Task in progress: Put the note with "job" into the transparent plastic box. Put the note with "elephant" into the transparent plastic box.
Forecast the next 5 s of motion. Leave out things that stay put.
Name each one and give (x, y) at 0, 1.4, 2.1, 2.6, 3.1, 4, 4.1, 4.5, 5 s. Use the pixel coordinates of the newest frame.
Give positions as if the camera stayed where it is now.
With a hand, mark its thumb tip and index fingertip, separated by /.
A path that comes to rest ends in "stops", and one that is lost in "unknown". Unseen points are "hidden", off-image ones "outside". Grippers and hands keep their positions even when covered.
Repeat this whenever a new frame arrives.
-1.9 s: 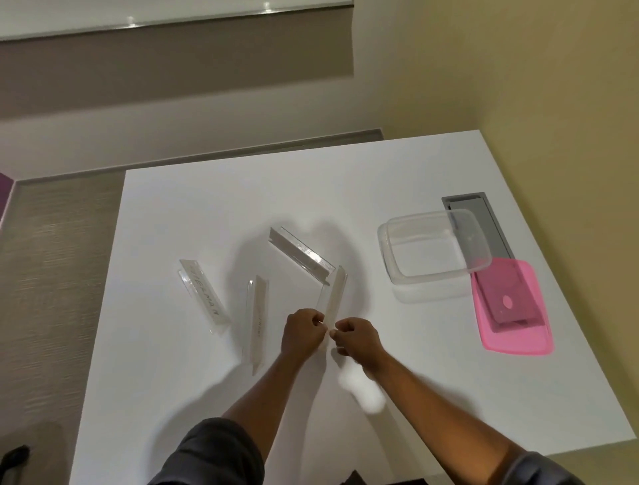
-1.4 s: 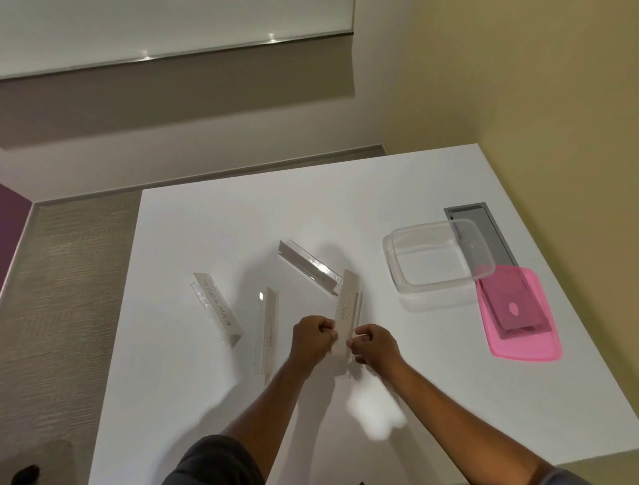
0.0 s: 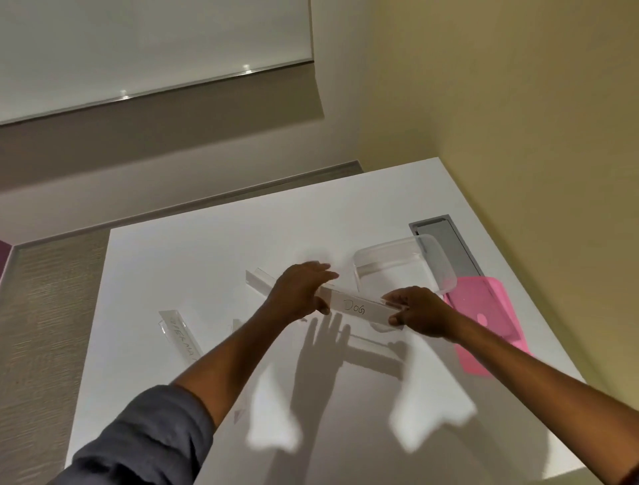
clear note holder labeled "job": (356, 307) (398, 272) (395, 274) (396, 270) stops
clear note holder labeled "elephant": (237, 357) (237, 357) (237, 357) (237, 357) (237, 357) (237, 357) (238, 358) (240, 360) (249, 339)
left hand: (327, 310)/(335, 271) (372, 273)/(376, 264) (369, 272)/(373, 271) (369, 266)/(376, 265) (343, 274)/(341, 265) (231, 374)/(224, 366) (231, 374)/(227, 370) (230, 374)/(228, 372) (238, 361)/(237, 358)
right hand: (395, 326)/(383, 307) (429, 267)/(421, 255) (428, 264)/(418, 258) (422, 261)/(416, 256) (363, 274)/(364, 261) (251, 373)/(257, 363) (250, 375)/(256, 366) (244, 384)/(253, 368) (237, 382)/(251, 361)

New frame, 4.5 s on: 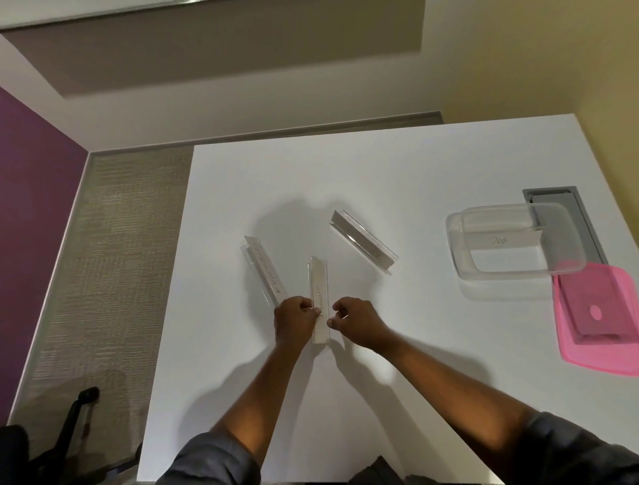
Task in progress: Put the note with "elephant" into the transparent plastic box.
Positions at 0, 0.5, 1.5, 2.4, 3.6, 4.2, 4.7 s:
clear note holder labeled "elephant": (318, 299) (332, 280) (404, 282) (499, 256) (516, 254) (514, 261) (519, 260)
left hand: (316, 310)/(313, 308) (328, 300)/(326, 297) (377, 269)/(368, 241) (469, 267)/(469, 234) (480, 264)/(483, 245) (476, 263)/(482, 251) (483, 263)/(487, 249)
right hand: (330, 322)/(337, 309) (331, 320)/(342, 302) (436, 319)/(427, 292) (551, 271)/(530, 238) (555, 256)/(540, 247) (549, 265)/(534, 248) (544, 268)/(534, 244)

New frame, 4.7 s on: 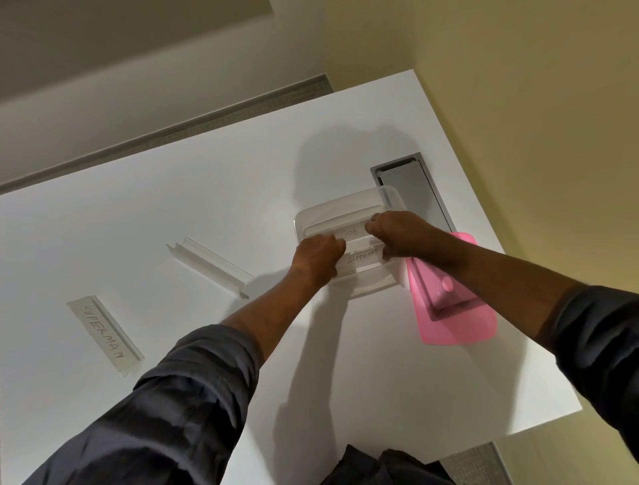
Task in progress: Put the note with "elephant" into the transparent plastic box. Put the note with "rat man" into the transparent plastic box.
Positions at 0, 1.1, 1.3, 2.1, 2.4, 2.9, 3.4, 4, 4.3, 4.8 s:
clear note holder labeled "rat man": (210, 267) (210, 267) (207, 265) (201, 272) (200, 266) (214, 255) (239, 279) (276, 280) (299, 266) (342, 242)
left hand: (328, 266)/(330, 250) (211, 284)/(215, 271) (210, 292)/(212, 277) (216, 298)/(215, 293) (214, 291)/(211, 290) (216, 304)/(206, 288) (207, 328)/(208, 290) (237, 318)/(247, 281) (262, 297)/(272, 264) (298, 243)/(310, 232)
right hand: (387, 256)/(376, 232) (231, 293)/(237, 277) (227, 294)/(236, 285) (226, 298)/(224, 300) (216, 303)/(214, 304) (226, 311)/(229, 302) (263, 281)/(250, 244) (305, 293)/(289, 262) (330, 280)/(316, 244) (372, 227)/(362, 217)

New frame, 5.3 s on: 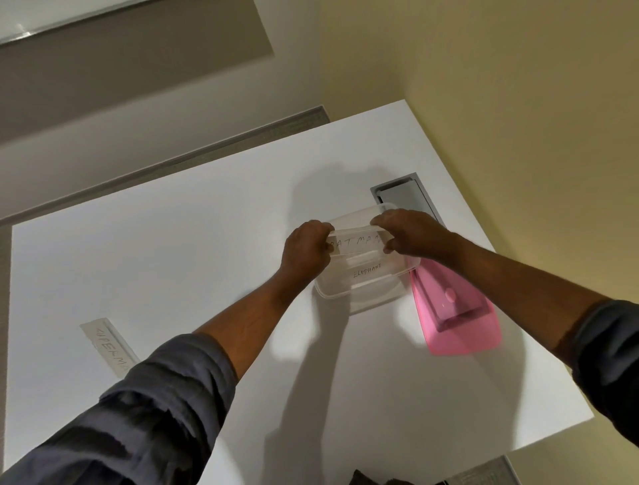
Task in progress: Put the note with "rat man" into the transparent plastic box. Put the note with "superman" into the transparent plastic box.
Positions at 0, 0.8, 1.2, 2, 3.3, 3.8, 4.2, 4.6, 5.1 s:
clear note holder labeled "superman": (112, 350) (112, 350) (112, 350) (112, 350) (108, 359) (109, 359) (132, 343) (163, 345) (227, 329)
left hand: (320, 247)/(329, 238) (320, 249)/(324, 248) (321, 248)/(325, 248) (260, 274)/(261, 270) (112, 389)/(114, 386) (103, 393)/(102, 387) (127, 382)/(131, 375) (133, 360)/(142, 354) (173, 332)/(181, 331)
right hand: (391, 253)/(377, 229) (387, 236)/(378, 228) (384, 236)/(377, 230) (279, 287)/(280, 265) (123, 402)/(132, 375) (115, 393)/(144, 362) (123, 384)/(142, 372) (174, 383)/(181, 366) (256, 365)/(252, 343)

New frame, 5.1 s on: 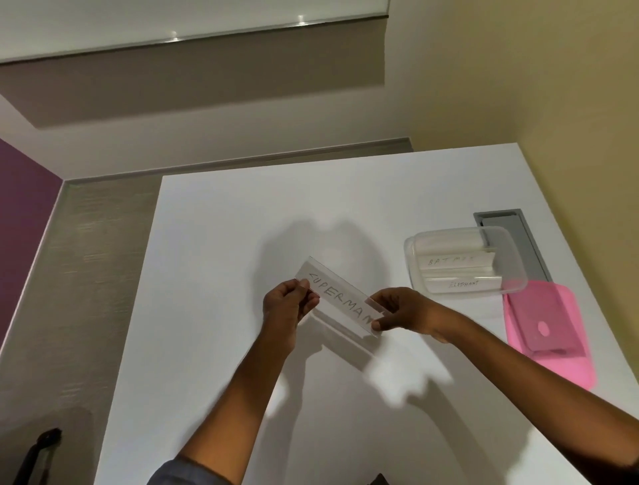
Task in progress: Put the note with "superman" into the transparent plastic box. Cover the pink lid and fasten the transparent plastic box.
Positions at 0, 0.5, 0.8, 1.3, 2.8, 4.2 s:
clear note holder labeled "superman": (340, 298) (390, 283) (424, 283) (465, 279) (463, 285) (486, 284)
left hand: (306, 285)/(308, 287) (357, 280)/(354, 277) (389, 282)/(377, 256) (419, 281)/(435, 261) (431, 286)/(435, 271) (535, 346)/(532, 343)
right hand: (375, 331)/(370, 313) (429, 315)/(421, 287) (468, 309)/(455, 284) (514, 292)/(494, 267) (493, 281)/(479, 263) (585, 347)/(589, 336)

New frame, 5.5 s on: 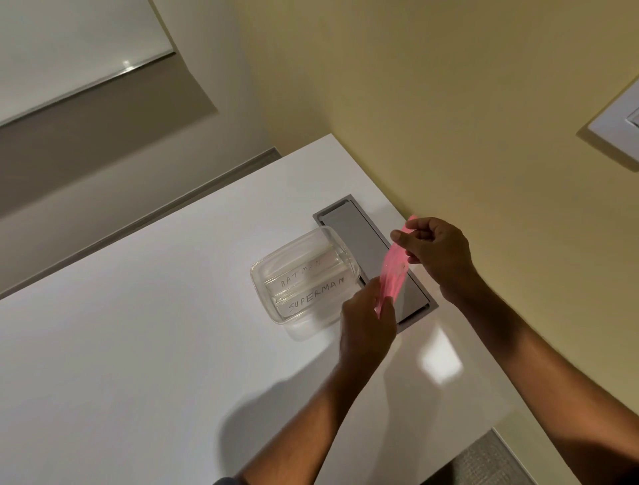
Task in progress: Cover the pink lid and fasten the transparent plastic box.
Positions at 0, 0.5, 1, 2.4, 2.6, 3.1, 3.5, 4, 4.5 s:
pink plastic lid: (395, 266) (350, 262) (313, 260) (303, 272) stops
left hand: (380, 297)/(386, 285) (305, 279)/(303, 255) (267, 277)/(260, 267) (272, 308)/(274, 315) (274, 312)/(275, 320) (275, 312)/(274, 318) (250, 259)/(250, 279) (248, 255)/(247, 275) (247, 255)/(249, 276)
right hand: (395, 233)/(407, 229) (393, 241)/(406, 235) (358, 243)/(359, 241) (347, 260)/(358, 267) (348, 262)/(361, 272) (350, 264)/(361, 275) (350, 264)/(359, 275) (350, 265)/(357, 267) (306, 228)/(325, 230)

